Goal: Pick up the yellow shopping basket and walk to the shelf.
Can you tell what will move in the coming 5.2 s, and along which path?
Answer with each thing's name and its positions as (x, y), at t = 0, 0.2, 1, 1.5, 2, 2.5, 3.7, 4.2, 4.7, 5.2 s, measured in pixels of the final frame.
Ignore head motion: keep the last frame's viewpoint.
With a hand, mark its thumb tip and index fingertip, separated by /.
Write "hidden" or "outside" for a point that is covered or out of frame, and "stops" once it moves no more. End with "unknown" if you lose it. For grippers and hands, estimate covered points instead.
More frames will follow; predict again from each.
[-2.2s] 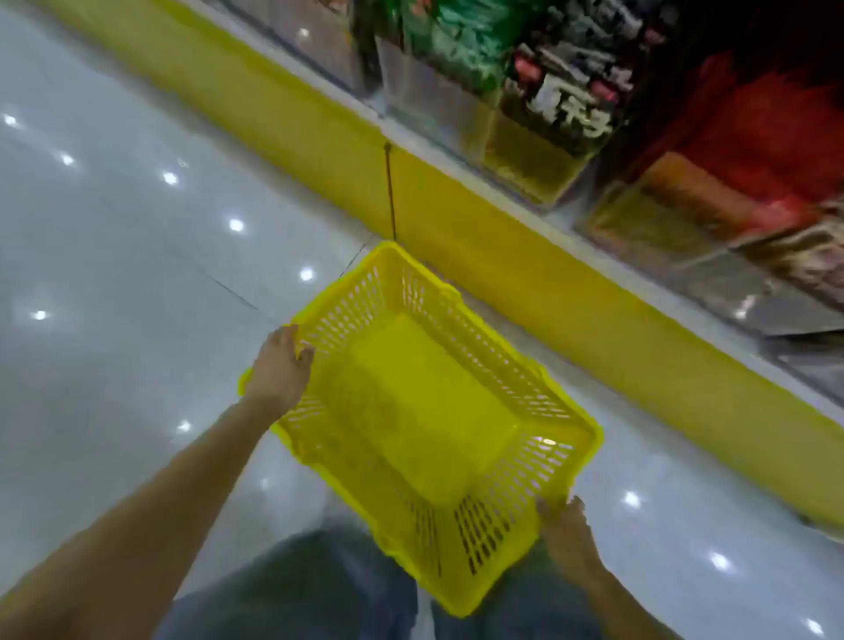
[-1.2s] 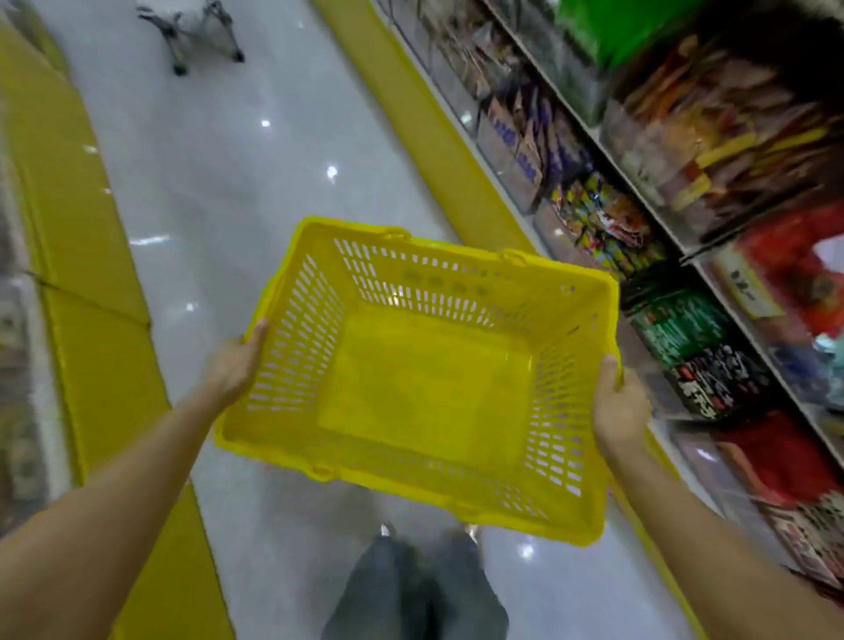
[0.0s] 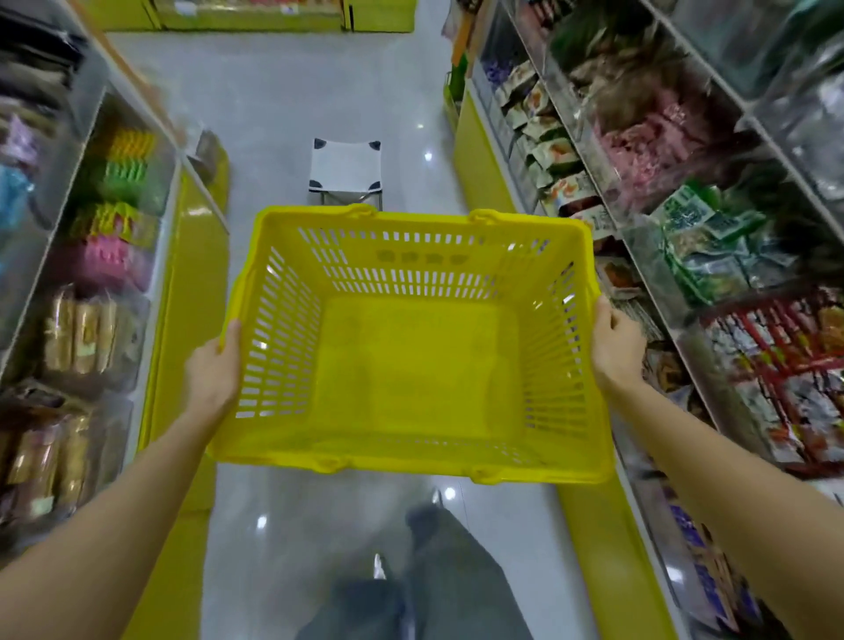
yellow shopping basket: (415, 354) (412, 285) (363, 121) (389, 71) (398, 63) (429, 74) (420, 138) (422, 172) (425, 176) (432, 172)
left hand: (233, 317)/(240, 359) (254, 230)/(258, 264) (242, 41)/(249, 77) outside/(290, 16) outside outside (407, 68)/(398, 78) (411, 105)/(402, 114) (412, 108)/(407, 114) (449, 65)/(458, 61)
right hand: (602, 296)/(602, 337) (581, 214)/(569, 249) (473, 43)/(469, 64) (488, 5)/(480, 11) (490, 18)/(486, 47) (509, 39)/(493, 61) (459, 129)/(449, 137) (460, 168)/(455, 180) (452, 173)/(455, 186) (466, 70)/(473, 68)

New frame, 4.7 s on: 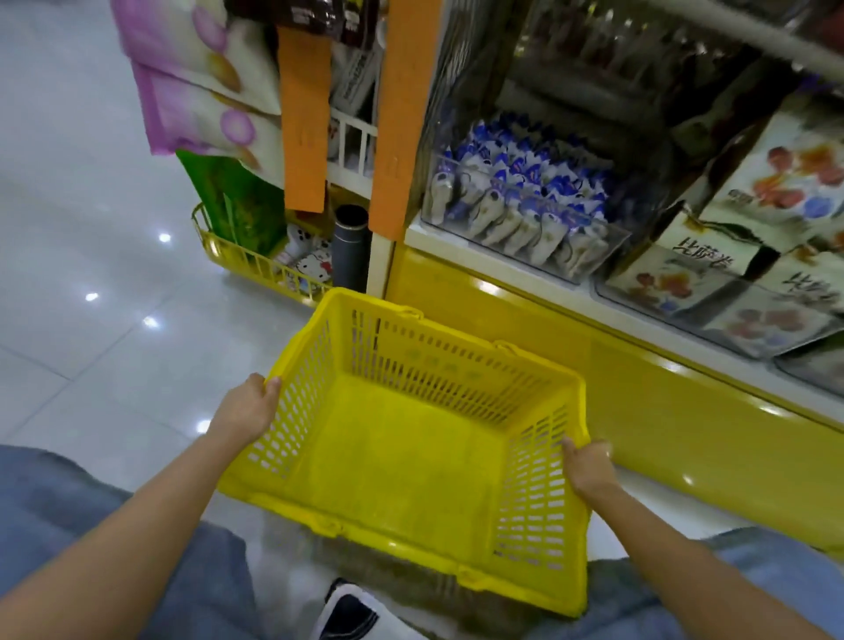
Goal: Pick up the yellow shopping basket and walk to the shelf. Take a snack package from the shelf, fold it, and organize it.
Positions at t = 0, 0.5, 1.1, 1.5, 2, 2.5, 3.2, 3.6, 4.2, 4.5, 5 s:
yellow shopping basket: (415, 455) (417, 432) stops
blue and white cookie packet: (442, 189) (442, 189) (447, 159) (483, 143) (462, 297) (469, 287) (460, 287) (461, 305) (474, 259) (460, 254) (462, 272)
left hand: (275, 377)/(259, 394) (405, 233)/(405, 203) (466, 187)/(480, 144) (458, 175)/(461, 187) (470, 274)/(471, 259) (483, 273)/(471, 265) (447, 255)/(456, 265) (460, 260)/(457, 276) (461, 262)/(470, 246) (435, 223)/(475, 258) (460, 249)/(465, 229)
right hand: (565, 438)/(592, 454) (532, 224)/(529, 204) (447, 155)/(454, 166) (521, 121)/(522, 118) (464, 267)/(466, 271) (489, 250)/(486, 259) (456, 283)/(464, 271) (473, 262)/(474, 275) (507, 242)/(491, 252) (485, 273)/(477, 256) (475, 277)/(469, 262)

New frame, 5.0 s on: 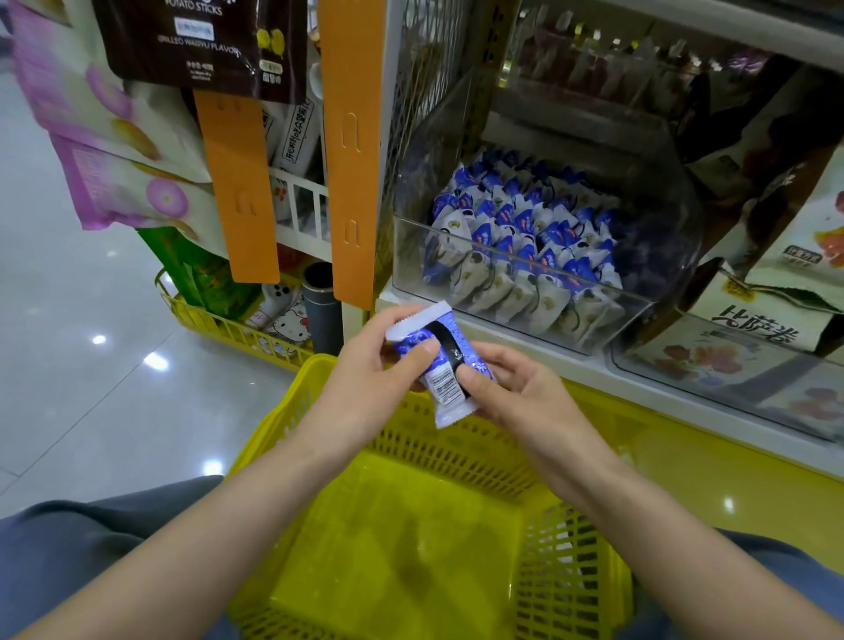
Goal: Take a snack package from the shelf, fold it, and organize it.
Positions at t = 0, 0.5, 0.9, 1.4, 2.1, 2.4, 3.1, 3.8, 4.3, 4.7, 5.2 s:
blue and white cookie packet: (439, 363) (450, 367) (450, 377) (460, 395) (455, 385) (455, 385) (435, 383) (457, 390) (488, 389) (486, 434) (395, 273)
left hand: (433, 338)/(438, 311) (444, 371)/(444, 349) (454, 361)/(450, 341) (452, 398)/(446, 388) (458, 381)/(466, 355) (470, 377)/(461, 360) (423, 351)/(440, 341) (433, 388)/(447, 355) (486, 388)/(499, 374) (486, 397)/(488, 379) (408, 274)/(396, 256)
right hand: (454, 372)/(448, 347) (471, 351)/(455, 346) (466, 363)/(459, 359) (452, 370)/(444, 362) (463, 350)/(453, 352) (471, 355)/(461, 368) (438, 374)/(434, 362) (454, 387)/(457, 355) (454, 435)/(490, 345) (504, 372)/(509, 401) (476, 189)/(474, 197)

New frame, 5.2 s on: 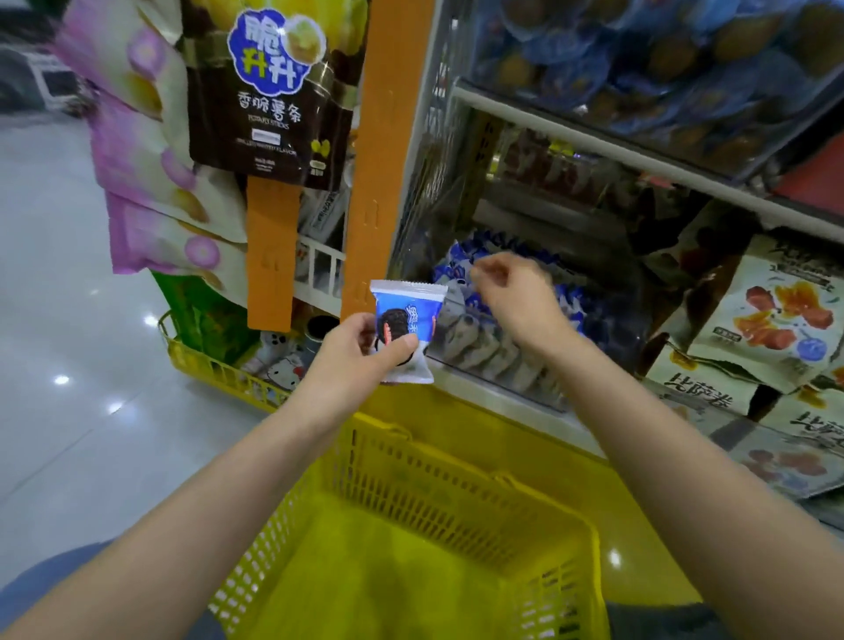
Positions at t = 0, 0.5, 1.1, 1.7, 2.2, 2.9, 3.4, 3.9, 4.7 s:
blue and white cookie packet: (404, 330) (367, 314) (456, 345) (466, 249) (415, 314) stops
blue and white cookie packet: (452, 284) (458, 264) (443, 405) (371, 346) (359, 336) (429, 397) (466, 424) (481, 406) (474, 439)
left hand: (414, 331)/(403, 316) (368, 306)/(360, 301) (476, 405)/(451, 356) (378, 319)/(368, 314) (363, 313)/(363, 310) (444, 384)/(444, 366) (468, 383)/(468, 397) (446, 378)/(457, 375) (456, 381)/(467, 401)
right hand: (471, 266)/(469, 271) (480, 246)/(485, 252) (471, 346)/(488, 334) (473, 229)/(484, 255) (426, 296)/(432, 307) (454, 368)/(445, 370) (482, 380)/(478, 379) (474, 404)/(478, 394) (465, 392)/(468, 403)

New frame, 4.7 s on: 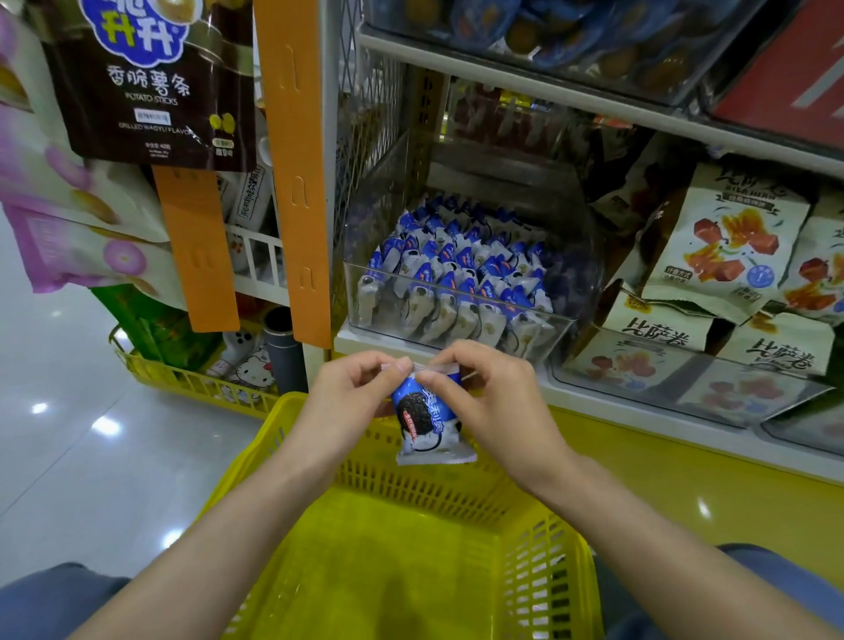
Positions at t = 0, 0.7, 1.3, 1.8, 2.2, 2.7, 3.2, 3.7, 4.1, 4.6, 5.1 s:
blue and white cookie packet: (430, 416) (417, 373) (402, 357) (427, 396) (415, 385) (412, 392) (423, 357) (422, 370) (416, 383) (407, 388) (420, 381)
left hand: (408, 358)/(423, 377) (403, 367)/(413, 349) (393, 346)/(397, 328) (440, 400)/(449, 362) (428, 379)/(425, 362) (424, 395)/(419, 388) (407, 355)/(391, 351) (416, 397)/(426, 339) (427, 380)/(412, 361) (390, 365)/(393, 361) (409, 370)/(407, 345)
right hand: (416, 368)/(422, 379) (441, 342)/(416, 346) (420, 377)/(419, 363) (432, 356)/(424, 368) (429, 363)/(420, 364) (418, 371)/(418, 370) (449, 336)/(440, 349) (437, 352)/(439, 352) (426, 367)/(418, 387) (391, 395)/(396, 370) (411, 379)/(411, 358)

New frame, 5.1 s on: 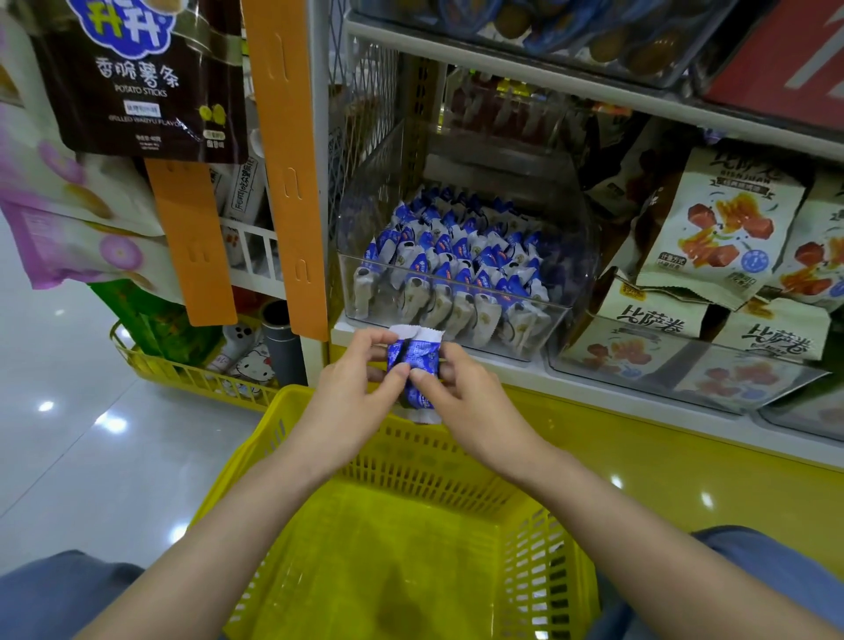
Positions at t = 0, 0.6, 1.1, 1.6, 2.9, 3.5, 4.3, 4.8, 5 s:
blue and white cookie packet: (415, 371) (392, 357) (385, 364) (393, 377) (379, 252) (384, 265) (391, 282) stops
blue and white cookie packet: (414, 292) (414, 292) (414, 292) (414, 292) (414, 292) (417, 285) (413, 356) (420, 422) (426, 422)
left hand: (404, 359)/(402, 335) (404, 341)/(403, 319) (356, 317)/(385, 332) (391, 321)/(397, 332) (387, 287)/(399, 256) (390, 286)/(398, 256) (431, 356)/(435, 326) (411, 366)/(418, 394) (418, 368)/(436, 388)
right hand: (406, 368)/(407, 349) (379, 398)/(384, 341) (389, 388)/(393, 369) (403, 363)/(398, 359) (390, 256)/(383, 249) (411, 264)/(413, 254) (438, 319)/(429, 325) (423, 379)/(428, 396) (425, 381)/(426, 387)

